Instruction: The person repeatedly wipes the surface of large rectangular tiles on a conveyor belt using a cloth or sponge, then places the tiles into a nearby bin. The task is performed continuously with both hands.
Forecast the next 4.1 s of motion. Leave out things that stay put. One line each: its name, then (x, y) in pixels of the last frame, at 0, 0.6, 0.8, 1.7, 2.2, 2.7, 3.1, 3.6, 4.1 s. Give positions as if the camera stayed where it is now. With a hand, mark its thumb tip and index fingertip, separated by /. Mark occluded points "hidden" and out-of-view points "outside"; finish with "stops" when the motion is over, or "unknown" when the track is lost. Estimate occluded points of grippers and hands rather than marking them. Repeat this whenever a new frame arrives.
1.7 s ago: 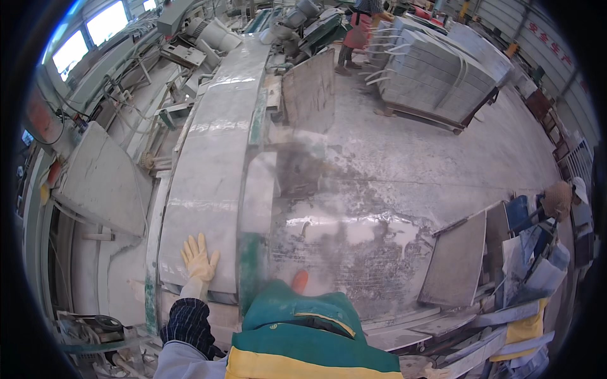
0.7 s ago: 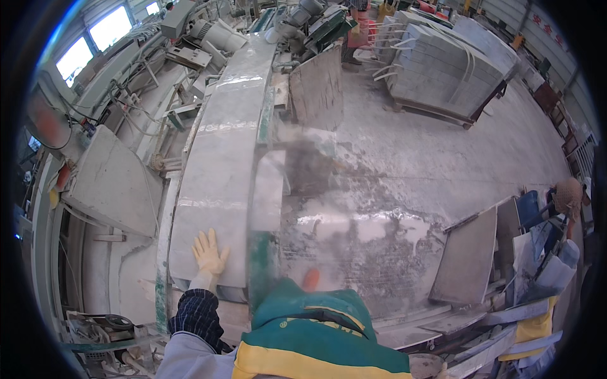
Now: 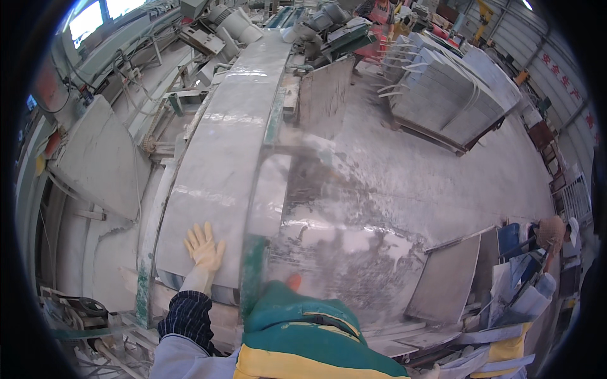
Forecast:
small grey stone tile: (462, 366) (307, 218) (233, 252) (202, 311) (187, 306) stops
small grey stone tile: hidden hidden hidden hidden hidden (454, 374) outside outside (439, 378)
left hand: (223, 243)/(205, 224) (265, 246)/(268, 228) (232, 250)/(236, 240) (190, 308)/(199, 309) (215, 292)/(214, 291) (264, 293)/(268, 277) (259, 291)/(266, 279) (262, 288)/(268, 279) (267, 287)/(269, 275)
right hand: (432, 356)/(439, 365) (326, 274)/(333, 243) (289, 286)/(278, 254) (360, 287)/(360, 280) (383, 306)/(385, 301) (436, 378)/(447, 378) outside outside (420, 378)/outside

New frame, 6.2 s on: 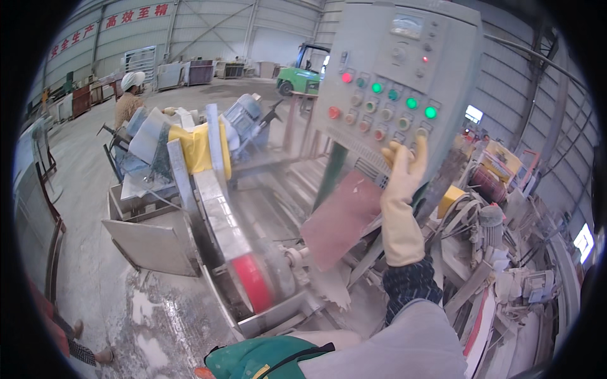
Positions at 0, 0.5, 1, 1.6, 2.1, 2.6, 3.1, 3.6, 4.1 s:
small grey stone tile: (230, 237) (230, 237) (230, 237) (238, 230) (240, 232) (238, 225) (244, 242) (252, 221) outside
right hand: (401, 147)/(421, 140) (485, 165)/(491, 160) unknown

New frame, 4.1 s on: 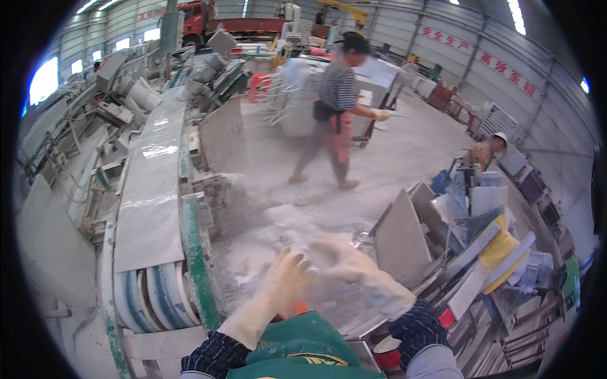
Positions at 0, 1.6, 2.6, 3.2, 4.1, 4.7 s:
small grey stone tile: (296, 232) (152, 274) hidden hidden hidden hidden
small grey stone tile: hidden (462, 302) (455, 306) (446, 319) (466, 312) (261, 236)
left hand: (287, 260)/(294, 251) (144, 283)/(150, 285) (174, 277)/(162, 261) (177, 274)/(169, 257) (159, 264)/(154, 251) (258, 278)/(266, 267)
right hand: (323, 277)/(313, 247) (411, 304)/(413, 297) (433, 314)/(445, 311) (426, 319)/(442, 315) (461, 310)/(460, 310) (304, 281)/(295, 249)

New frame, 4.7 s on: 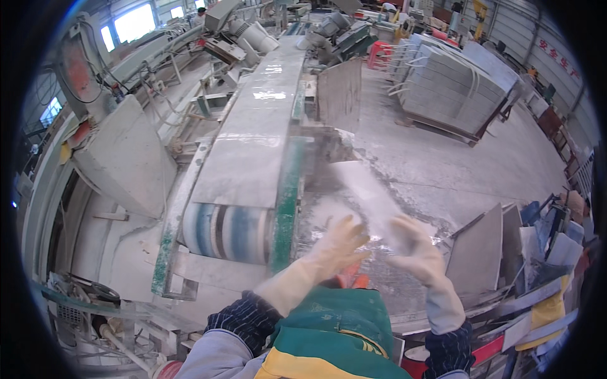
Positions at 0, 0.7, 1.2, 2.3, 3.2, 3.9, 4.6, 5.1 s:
small grey stone tile: (370, 197) (226, 221) (226, 215) (231, 212) hidden hidden hidden hidden
small grey stone tile: hidden (512, 332) (512, 332) (512, 332) (502, 348) (494, 344) (494, 344) (482, 348)
left hand: (348, 239)/(358, 230) (223, 224)/(221, 223) (220, 216)/(220, 216) (218, 222)/(225, 229) (368, 217)/(370, 200) (432, 279)/(440, 265) (432, 279)/(440, 264) (397, 242)/(402, 228)
right hand: (391, 258)/(396, 223) (441, 274)/(446, 263) (455, 314)/(460, 307) (481, 331)/(489, 326) (469, 333)/(482, 336) (444, 338)/(462, 347) (438, 336)/(457, 347) (464, 338)/(477, 342)

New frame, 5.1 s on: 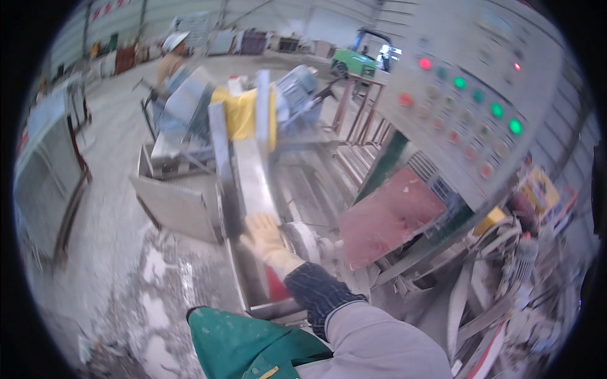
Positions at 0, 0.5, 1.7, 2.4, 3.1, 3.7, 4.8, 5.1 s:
small grey stone tile: (260, 207) (269, 215) (264, 225) (271, 206) (128, 273) hidden hidden hidden
left hand: (152, 335)/(139, 327) (146, 352)/(135, 347) unknown
right hand: (245, 236)/(251, 216) (261, 251)/(262, 229) (249, 262)/(251, 240) (265, 238)/(270, 210) (158, 298)/(138, 272) (159, 339)/(143, 328) (232, 239)/(226, 231) (239, 235)/(233, 227)

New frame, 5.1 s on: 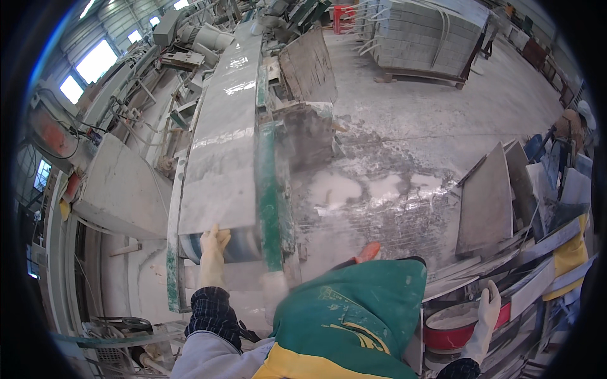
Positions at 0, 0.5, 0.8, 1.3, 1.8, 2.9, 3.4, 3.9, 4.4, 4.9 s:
small grey stone tile: (218, 217) (217, 215) (218, 215) (217, 213) (216, 211) (217, 205) (217, 206) (215, 203) stops
small grey stone tile: (529, 296) (529, 296) (529, 296) (523, 305) (521, 307) (520, 309) (520, 308) (517, 311) (513, 310) (529, 279)
left hand: (215, 225)/(216, 226) (216, 224)/(220, 231) (210, 214)/(210, 216) (223, 202)/(219, 198) (221, 200)/(218, 196) (218, 196)/(214, 193) (218, 194)/(214, 191) (217, 192)/(214, 190) (218, 190)/(215, 187) (265, 180)/(267, 172)
right hand: (486, 290)/(491, 281) (486, 286)/(488, 278) (499, 287)/(505, 281) (505, 307)/(511, 308) (499, 311)/(507, 311) (488, 319)/(497, 318) (484, 322)/(494, 320) (479, 325)/(488, 323) (476, 314)/(499, 317) (514, 291)/(521, 283)

